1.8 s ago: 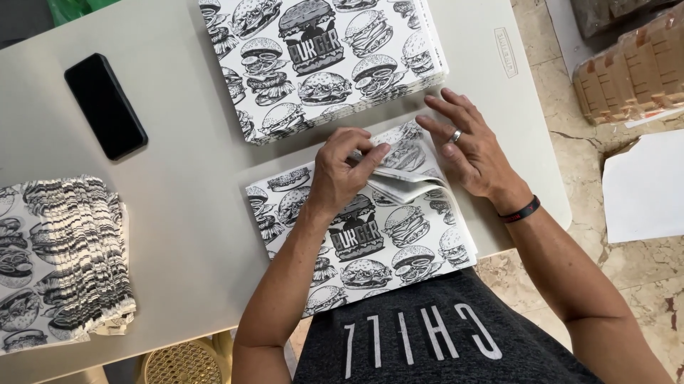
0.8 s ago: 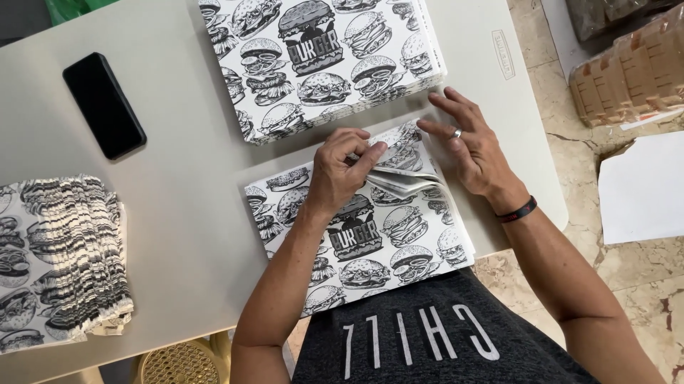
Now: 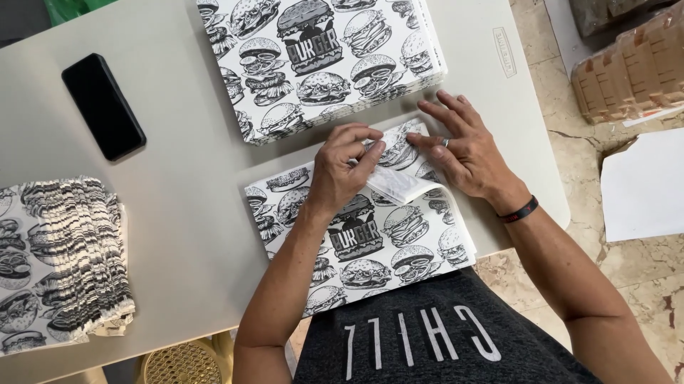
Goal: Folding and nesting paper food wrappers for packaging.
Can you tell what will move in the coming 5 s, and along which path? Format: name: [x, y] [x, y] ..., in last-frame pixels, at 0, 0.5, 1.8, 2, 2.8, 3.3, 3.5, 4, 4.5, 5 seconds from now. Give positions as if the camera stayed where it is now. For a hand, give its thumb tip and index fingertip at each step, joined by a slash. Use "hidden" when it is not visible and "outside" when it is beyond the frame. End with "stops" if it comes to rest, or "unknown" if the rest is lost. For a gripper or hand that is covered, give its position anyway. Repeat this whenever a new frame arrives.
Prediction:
right hand: [430, 150]/[407, 136] [450, 141]/[418, 126] [444, 137]/[416, 131] [433, 143]/[411, 134] [448, 142]/[419, 123] [430, 145]/[410, 133] [425, 154]/[403, 138] [444, 138]/[416, 131] [425, 152]/[405, 138] [445, 141]/[417, 129]

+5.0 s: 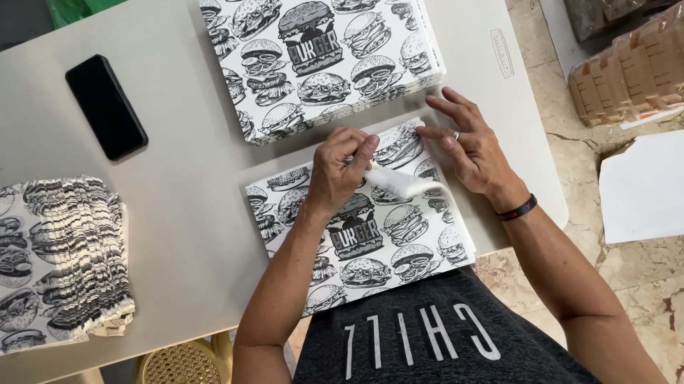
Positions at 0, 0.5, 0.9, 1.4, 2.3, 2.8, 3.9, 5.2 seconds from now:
left hand: [376, 142]/[366, 167] [380, 144]/[361, 167] [378, 143]/[365, 170] [380, 141]/[364, 168] [390, 161]/[387, 146] [370, 151]/[370, 172] [387, 160]/[377, 143] [392, 166]/[388, 161]
right hand: [444, 139]/[416, 128] [426, 153]/[405, 138] [444, 139]/[416, 129] [431, 143]/[410, 132] [445, 165]/[416, 121] [445, 139]/[421, 126] [419, 158]/[419, 147] [405, 165]/[419, 164]

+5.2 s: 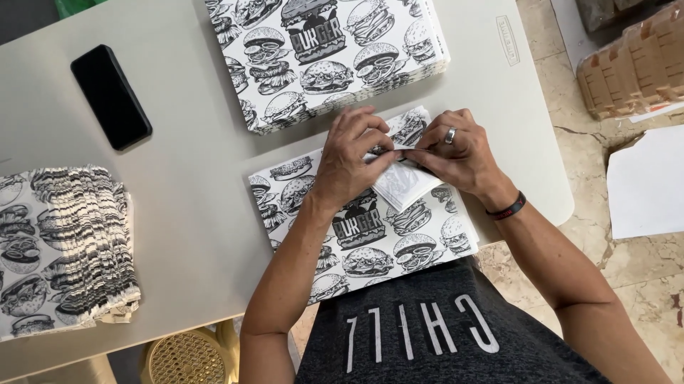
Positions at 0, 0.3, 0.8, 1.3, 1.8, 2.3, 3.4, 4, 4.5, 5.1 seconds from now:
left hand: [395, 154]/[391, 149] [397, 154]/[392, 154] [397, 152]/[401, 147] [401, 159]/[400, 158] [398, 158]/[410, 134] [387, 157]/[390, 146] [384, 140]/[364, 158] [389, 143]/[375, 140] [393, 138]/[369, 156] [390, 138]/[376, 158]
right hand: [408, 152]/[422, 151] [422, 145]/[421, 124] [430, 150]/[425, 145] [429, 139]/[428, 136] [420, 153]/[425, 149] [431, 170]/[415, 152] [423, 142]/[407, 118] [448, 125]/[424, 106] [427, 137]/[412, 118] [442, 126]/[421, 110]

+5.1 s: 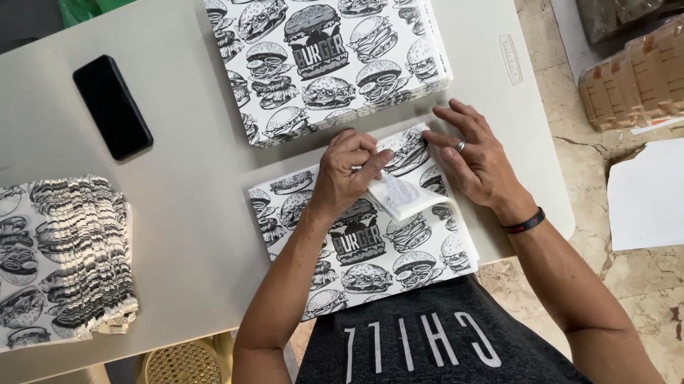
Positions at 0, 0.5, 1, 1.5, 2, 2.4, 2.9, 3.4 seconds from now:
right hand: [444, 149]/[422, 132] [424, 164]/[408, 141] [445, 148]/[423, 131] [428, 162]/[409, 144] [440, 149]/[420, 135] [428, 159]/[410, 140] [449, 145]/[427, 129] [431, 155]/[414, 140]

